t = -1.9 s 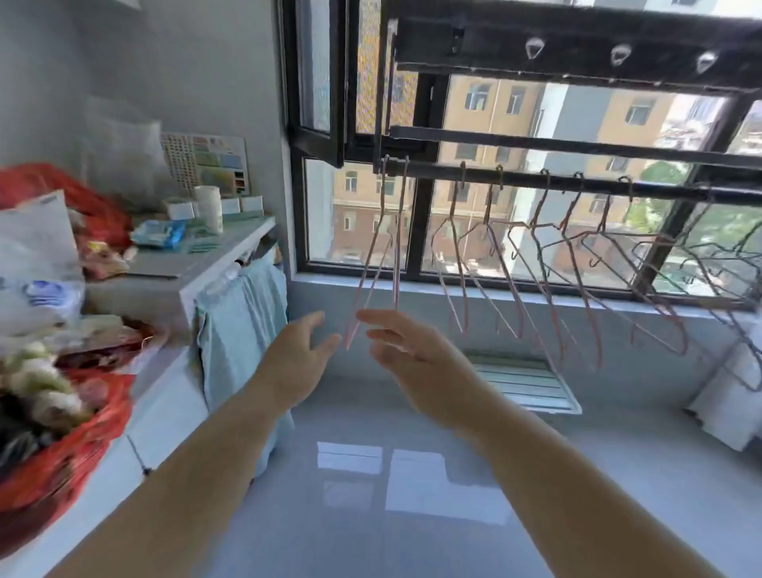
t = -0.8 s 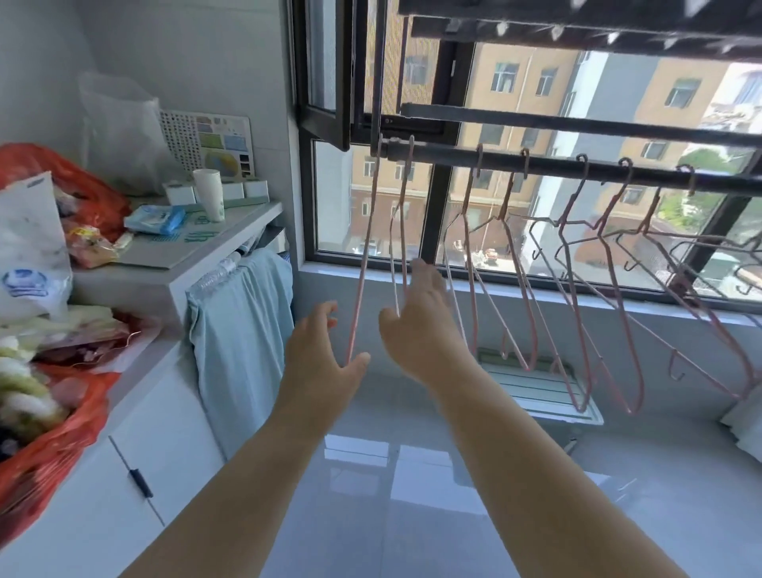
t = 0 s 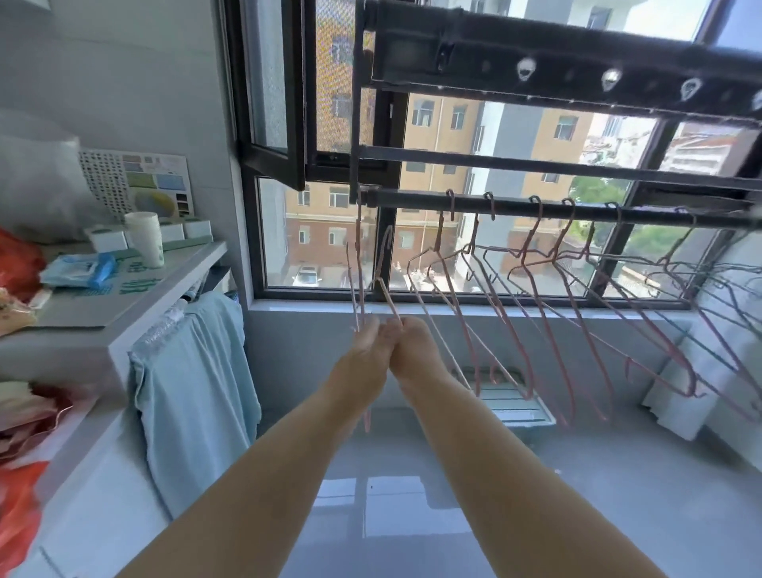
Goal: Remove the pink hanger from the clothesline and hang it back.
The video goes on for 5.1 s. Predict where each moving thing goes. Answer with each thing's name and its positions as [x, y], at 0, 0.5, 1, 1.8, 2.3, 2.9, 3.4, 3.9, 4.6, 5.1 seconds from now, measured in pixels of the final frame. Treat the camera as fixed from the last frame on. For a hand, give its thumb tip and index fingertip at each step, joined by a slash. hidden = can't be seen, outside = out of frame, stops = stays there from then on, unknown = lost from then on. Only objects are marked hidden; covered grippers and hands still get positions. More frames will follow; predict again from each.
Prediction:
pink hanger: [399, 312] [388, 467] [375, 484] [402, 364] [403, 285] [389, 296] stops
pink hanger: [441, 298] [441, 298] [441, 298] [441, 298] [441, 298] [443, 294] [437, 295] [458, 498] [383, 492] [425, 420]
left hand: [401, 317]/[406, 320] [384, 433]/[360, 386] [367, 458]/[379, 470] [426, 370]/[420, 346] [418, 318]/[416, 299] [463, 315]/[446, 292] [472, 314]/[442, 303] [426, 461]/[396, 407] [373, 516]/[391, 517] [438, 443]/[451, 432]
right hand: [380, 330]/[373, 331] [504, 507]/[483, 513] [504, 560]/[503, 501] [420, 534]/[406, 547] [408, 386]/[392, 391] [456, 374]/[454, 352] [447, 328]/[438, 327] [670, 537]/[637, 542] outside outside

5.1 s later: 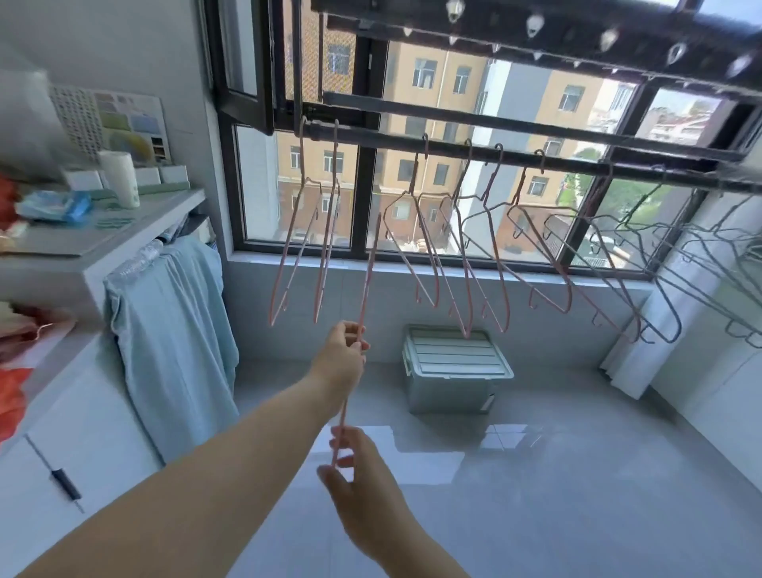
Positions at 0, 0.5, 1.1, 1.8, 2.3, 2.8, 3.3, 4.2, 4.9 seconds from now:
pink hanger: [358, 334] [372, 222] [356, 230] stops
pink hanger: [412, 232] [412, 232] [412, 232] [426, 251] [414, 409] [382, 403] [408, 342] [397, 237] [398, 240]
left hand: [356, 341]/[368, 333] [379, 231]/[384, 215] [405, 233]/[396, 200] [410, 262]/[384, 252] [383, 386]/[368, 344] [347, 401]/[360, 412] [404, 355]/[422, 341] [401, 232]/[405, 226] [473, 270]/[466, 265]
right hand: [316, 461]/[319, 428] [362, 318]/[352, 301] [427, 278]/[449, 249] [420, 268]/[406, 276] [562, 430]/[553, 441] [516, 471]/[517, 443] [386, 492]/[387, 440] [401, 307]/[387, 291] [462, 318]/[453, 291]

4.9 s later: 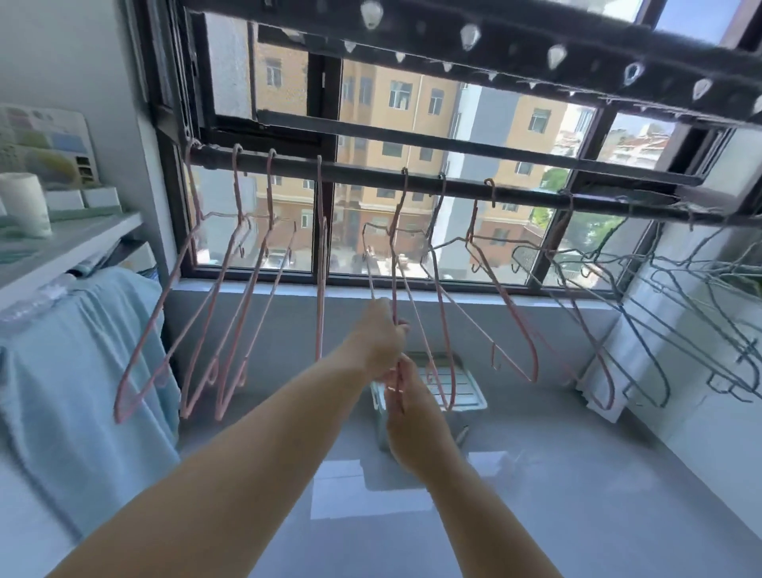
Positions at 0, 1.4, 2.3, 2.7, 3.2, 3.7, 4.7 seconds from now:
pink hanger: [387, 280] [368, 287] stops
pink hanger: [429, 292] [410, 278] [426, 298] stops
pink hanger: [482, 292] [482, 292] [493, 256] [467, 368] [490, 466] [461, 435] [470, 277]
left hand: [407, 325]/[401, 316] [425, 332]/[421, 301] [495, 343]/[479, 316] [488, 386]/[456, 348] [449, 424]/[458, 430] [466, 394]/[469, 382] [458, 278]/[453, 256]
right hand: [392, 388]/[383, 352] [415, 370]/[402, 343] [511, 264]/[488, 272] [526, 394]/[512, 400] [622, 468]/[610, 471] outside/[506, 516] [473, 372]/[458, 342]

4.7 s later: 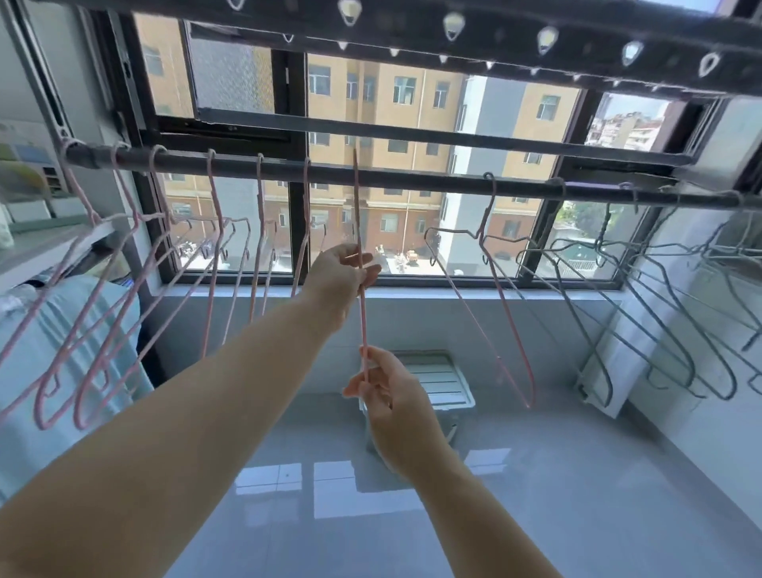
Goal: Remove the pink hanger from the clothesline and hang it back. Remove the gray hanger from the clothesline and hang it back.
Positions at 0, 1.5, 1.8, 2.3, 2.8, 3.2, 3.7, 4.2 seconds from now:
pink hanger: [361, 274] [358, 304] stops
pink hanger: [486, 292] [486, 284] [478, 274] [402, 281] [391, 298] stops
gray hanger: [554, 298] [554, 298] [554, 298] [554, 298] [554, 298] [532, 294] [484, 296] [464, 300]
left hand: [365, 276]/[365, 252] [517, 329]/[510, 299] [496, 319]/[491, 290] [421, 321]/[419, 290] [504, 324]/[494, 277] [562, 343]/[547, 327] [494, 342]/[491, 312] [473, 355]/[462, 324]
right hand: [366, 379]/[353, 346] [519, 370]/[505, 348] [496, 363]/[488, 336] [420, 373]/[411, 342] [592, 357]/[609, 319] [557, 379]/[539, 362] [497, 382]/[491, 358] [475, 397]/[467, 379]

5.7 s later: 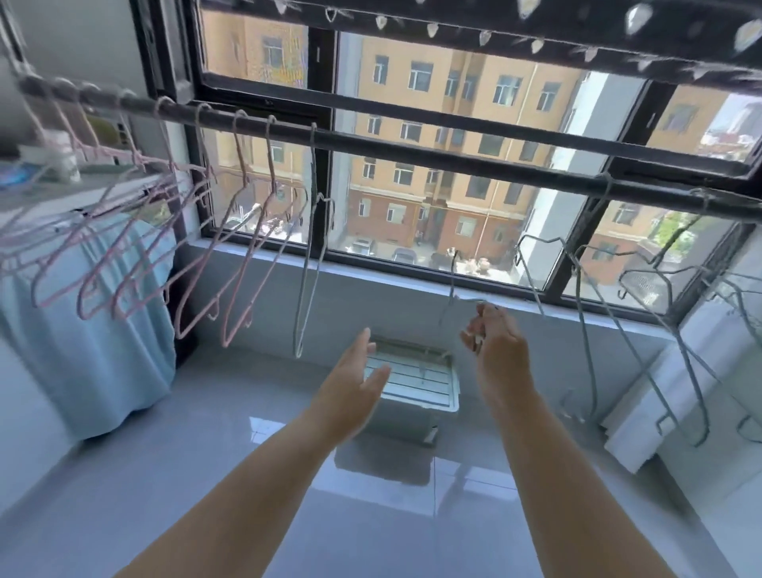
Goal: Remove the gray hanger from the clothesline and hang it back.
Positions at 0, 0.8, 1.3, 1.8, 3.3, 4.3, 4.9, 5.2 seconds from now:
gray hanger: [470, 310] [358, 390] [389, 322] [350, 246] [358, 265] stops
gray hanger: [566, 304] [566, 304] [566, 304] [566, 304] [556, 296] [412, 265] [410, 274] [410, 274]
left hand: [388, 362]/[371, 326] [256, 394]/[269, 401] [355, 367]/[376, 356] [344, 287]/[357, 273] [555, 361]/[546, 339] [404, 336]/[398, 309] [607, 379]/[595, 333] [690, 406]/[656, 372]
right hand: [484, 310]/[471, 311] [497, 443]/[503, 445] [299, 442]/[335, 384] [321, 356]/[324, 328] [535, 386]/[530, 370] [383, 361]/[370, 349] [686, 421]/[736, 384] [688, 448]/[691, 406]

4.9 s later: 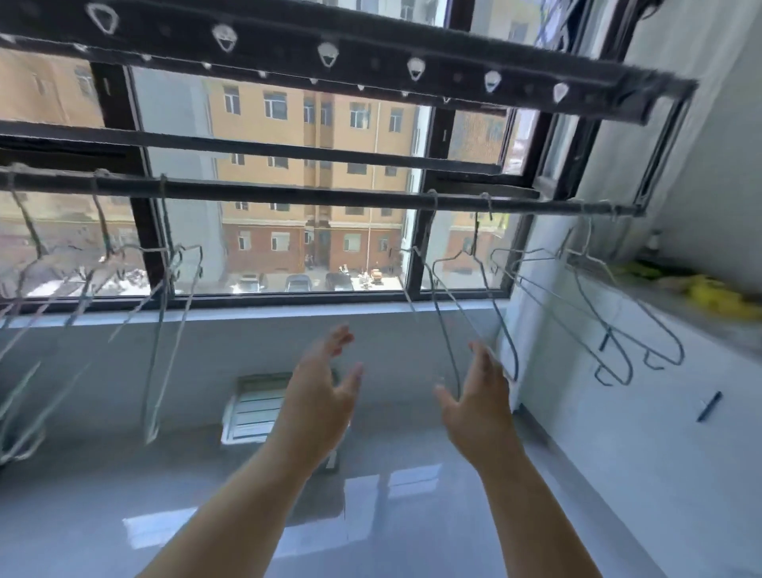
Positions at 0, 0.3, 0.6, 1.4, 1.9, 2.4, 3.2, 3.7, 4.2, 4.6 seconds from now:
gray hanger: [431, 304] [430, 311] [425, 309] [306, 297] [233, 302] [224, 307] stops
gray hanger: [476, 298] [476, 298] [476, 298] [476, 298] [476, 298] [476, 298] [472, 272] [358, 384] [360, 367] [329, 302]
left hand: [361, 367]/[352, 328] [447, 368]/[429, 345] [439, 363]/[437, 349] [286, 372]/[295, 355] [221, 384]/[229, 365] [339, 346]/[290, 288] [458, 319]/[442, 304] [286, 385]/[251, 353] [319, 397]/[336, 401] [319, 329]/[336, 324]
right hand: [438, 382]/[468, 340] [448, 404]/[451, 367] [426, 390]/[415, 381] [263, 398]/[242, 407] [197, 415]/[168, 417] [475, 365]/[495, 333] [499, 285]/[485, 289] [491, 344]/[480, 357] [452, 395]/[458, 362] [314, 458]/[315, 383]

